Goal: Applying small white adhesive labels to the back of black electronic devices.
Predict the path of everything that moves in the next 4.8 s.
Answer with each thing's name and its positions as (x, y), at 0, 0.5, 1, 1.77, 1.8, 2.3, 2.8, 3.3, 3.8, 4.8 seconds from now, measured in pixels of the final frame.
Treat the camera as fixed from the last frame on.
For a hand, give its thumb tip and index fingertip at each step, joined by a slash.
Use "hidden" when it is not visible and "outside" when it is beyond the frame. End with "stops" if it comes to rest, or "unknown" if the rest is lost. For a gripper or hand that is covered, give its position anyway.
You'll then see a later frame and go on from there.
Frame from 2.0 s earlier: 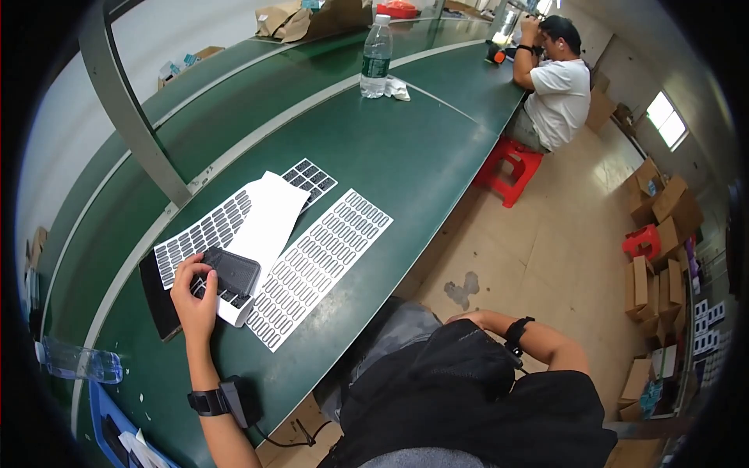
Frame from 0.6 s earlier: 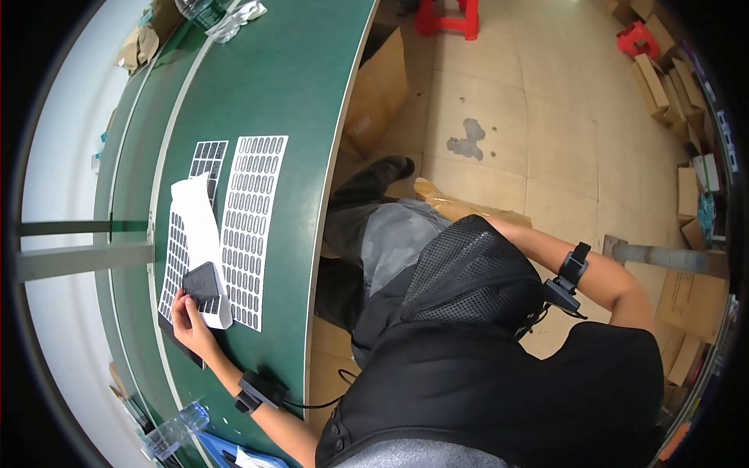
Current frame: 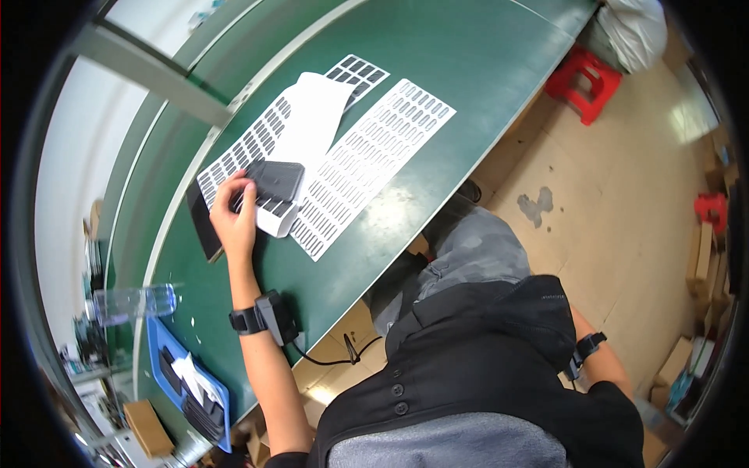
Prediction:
black mesh device panel: (274, 180) (284, 177) (285, 172) (287, 169) (285, 166) (247, 143) (300, 103) (325, 134) (326, 122) (322, 122)
left hand: (250, 186)/(248, 184) (260, 187)/(255, 184) (262, 185)/(257, 182) (266, 184)/(248, 167) (265, 184)/(251, 168) (253, 202)/(244, 197) (252, 158)/(246, 134) (223, 202)/(186, 213) (228, 216)/(192, 217) (225, 204)/(179, 205)
right hand: (553, 311)/(544, 314) (553, 292)/(544, 296) (496, 223)/(487, 230) (532, 141)/(526, 144) (539, 131)/(533, 133) (305, 52)/(290, 81) (302, 81)/(304, 87) (331, 117)/(329, 108) (328, 104)/(333, 96) (329, 105)/(334, 95)

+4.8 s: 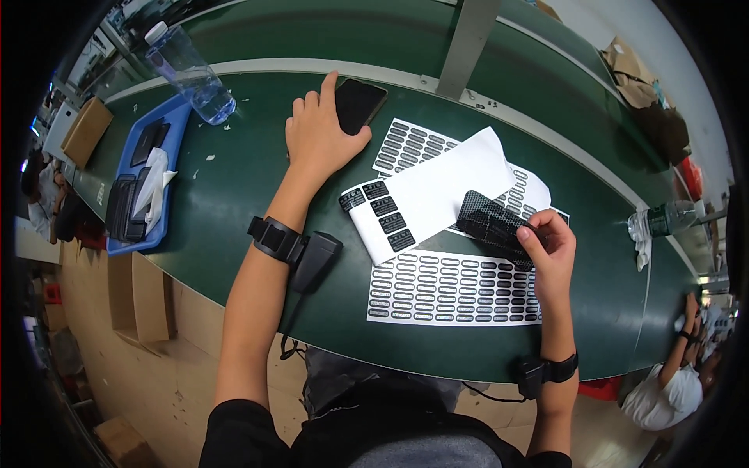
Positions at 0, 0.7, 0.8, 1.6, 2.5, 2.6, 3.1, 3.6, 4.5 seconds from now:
black mesh device panel: (497, 227) (501, 226) (497, 226) (500, 224) (501, 213) (506, 215) (509, 222) (510, 224) (513, 226)
mostly empty white label sheet: (431, 193) (431, 193) (431, 193) (431, 193) (447, 217) (450, 216) (452, 228) (453, 238) (461, 235)
left hand: (359, 131)/(334, 74) (360, 127)/(322, 84) (357, 129)/(319, 86) (362, 125)/(319, 82) (421, 239)/(451, 209) (421, 239)/(449, 206) (424, 245)/(454, 210) (441, 237)/(450, 213) (448, 240)/(461, 211)
right hand: (517, 230)/(528, 230) (518, 227)/(528, 228) (514, 227)/(525, 229) (514, 224)/(523, 223) (535, 208)/(539, 184) (542, 210)/(546, 189) (521, 213)/(542, 192) (505, 213)/(536, 200) (496, 230)/(528, 208)

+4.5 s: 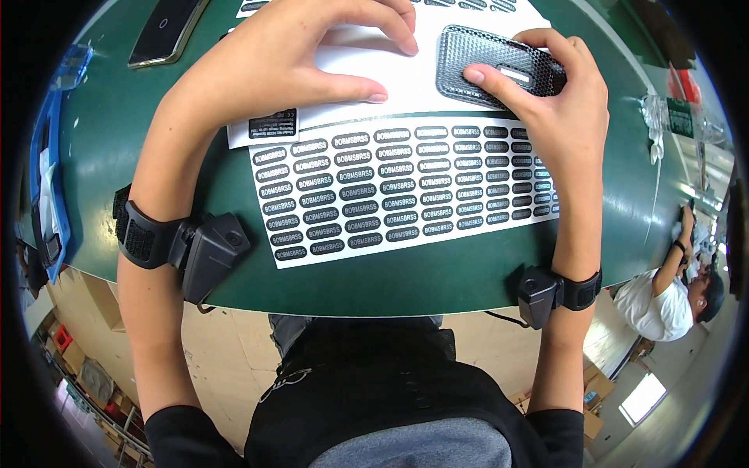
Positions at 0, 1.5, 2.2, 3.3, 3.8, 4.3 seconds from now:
black mesh device panel: (501, 70) (547, 66) (650, 127) stops
mostly empty white label sheet: (398, 76) (412, 47) (487, 67) (583, 27) hidden (663, 179)
partly used oval label sheet: (439, 4) (439, 4) (439, 4) (419, 22) (443, 38) (408, 40)
left hand: (382, 95)/(402, 46) (274, 59)/outside (419, 103)/(449, 18) (351, 66)/(358, 19) (349, 63)/outside (303, 1)/outside
right hand: (471, 75)/(521, 47) (549, 54)/(566, 58) (442, 139)/(456, 43) (639, 91)/(638, 90) unknown

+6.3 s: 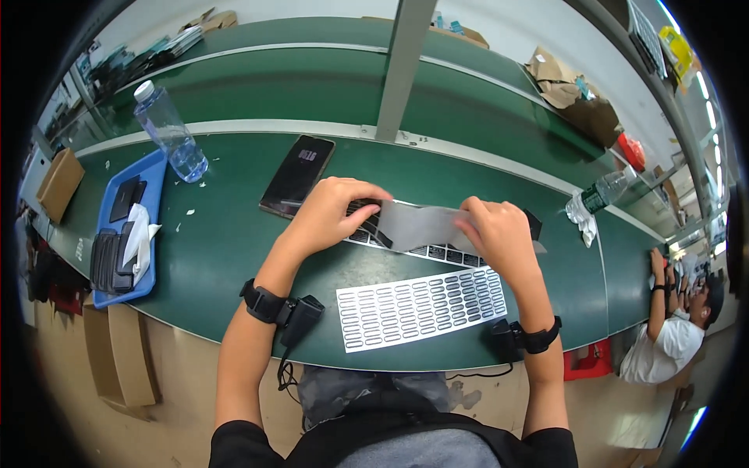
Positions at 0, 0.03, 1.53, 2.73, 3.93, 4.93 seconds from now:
mostly empty white label sheet: (433, 228) (433, 228) (434, 235) (495, 216) (531, 204) (512, 226)
partly used oval label sheet: hidden hidden hidden (411, 254) (392, 187) (399, 187)
black rectangular label sheet: (431, 252) (431, 252) (431, 252) (431, 252) (435, 226) (423, 228)
left hand: (374, 207)/(383, 195) (376, 209)/(385, 192) (364, 212)/(359, 179) (379, 260)/(378, 208) (392, 249)/(396, 211) (410, 244)/(405, 209)
right hand: (462, 222)/(472, 219) (462, 220)/(472, 218) (464, 225)/(475, 217) (505, 202)/(516, 202) (549, 189)/(547, 196) (532, 193)/(516, 194)

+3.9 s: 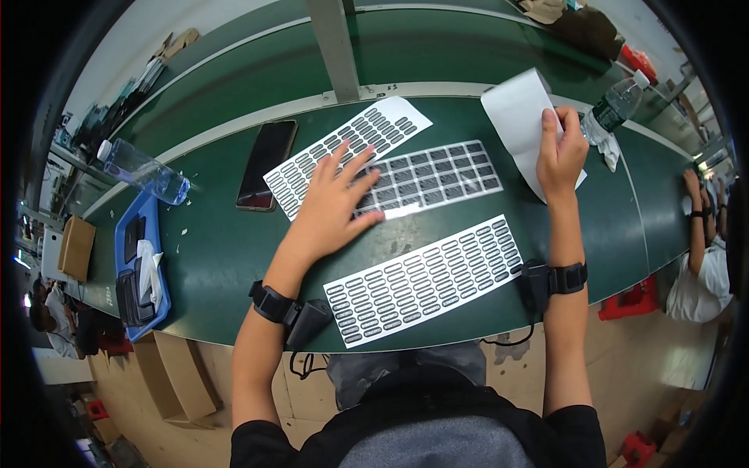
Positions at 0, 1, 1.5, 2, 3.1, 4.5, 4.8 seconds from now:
mostly empty white label sheet: (529, 131) (513, 162) (405, 204) (387, 196) (395, 200) (401, 205) (390, 213)
black rectangular label sheet: (415, 181) (400, 187) (378, 173) stops
left hand: (380, 215)/(376, 173) (396, 206)/(382, 169) (387, 249)/(391, 212) (355, 227)/(349, 188) (382, 230)/(401, 204) (377, 227)/(381, 178) (322, 184)/(301, 144)
right hand: (546, 109)/(547, 119) (529, 118)/(508, 122) (467, 137)/(429, 134) (475, 143)/(479, 138) (443, 170)/(441, 147) (456, 174)/(461, 130) (457, 177)/(462, 138)

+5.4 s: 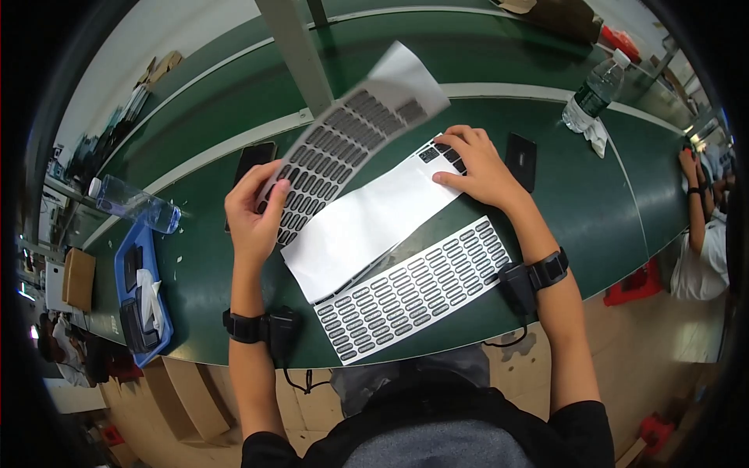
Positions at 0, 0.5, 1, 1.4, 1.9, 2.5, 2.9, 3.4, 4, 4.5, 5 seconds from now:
mostly empty white label sheet: (374, 220) (363, 219) (381, 187) (403, 222) (421, 208) (421, 208) (421, 208) hidden hidden (386, 265) (388, 272)
partly used oval label sheet: (345, 138) (166, 140) (398, 224) (385, 201) (392, 192) (387, 191) (381, 205) (337, 238) (362, 248) (384, 256) (390, 262)
black rectangular label sheet: (377, 262) (377, 262) (377, 262) (377, 262) (377, 262) (377, 262) (377, 262) (377, 262) (387, 215) (392, 188) (398, 191)
full oval label sheet: (413, 290) (413, 290) (413, 290) (413, 290) (413, 290) (423, 288) (435, 331) (391, 190) (371, 220) (379, 235) (387, 242)
left hand: (288, 183)/(288, 168) (175, 195)/(173, 180) (352, 211)/(358, 182) (339, 210)/(340, 194) (365, 218)/(353, 198) (356, 210)/(350, 196) (356, 216)/(351, 202) (297, 175)/(310, 174) (359, 242)/(348, 197) (358, 250)/(356, 204) (358, 255)/(374, 209)
right hand: (439, 178)/(440, 142) (437, 178)/(440, 141) (434, 177)/(438, 141) (442, 176)/(443, 146) (485, 138)/(478, 122) (448, 304)/(429, 260) (465, 351)/(449, 330) (518, 151)/(500, 121) (436, 181)/(422, 139) (436, 209)/(412, 174) (445, 216)/(416, 177)

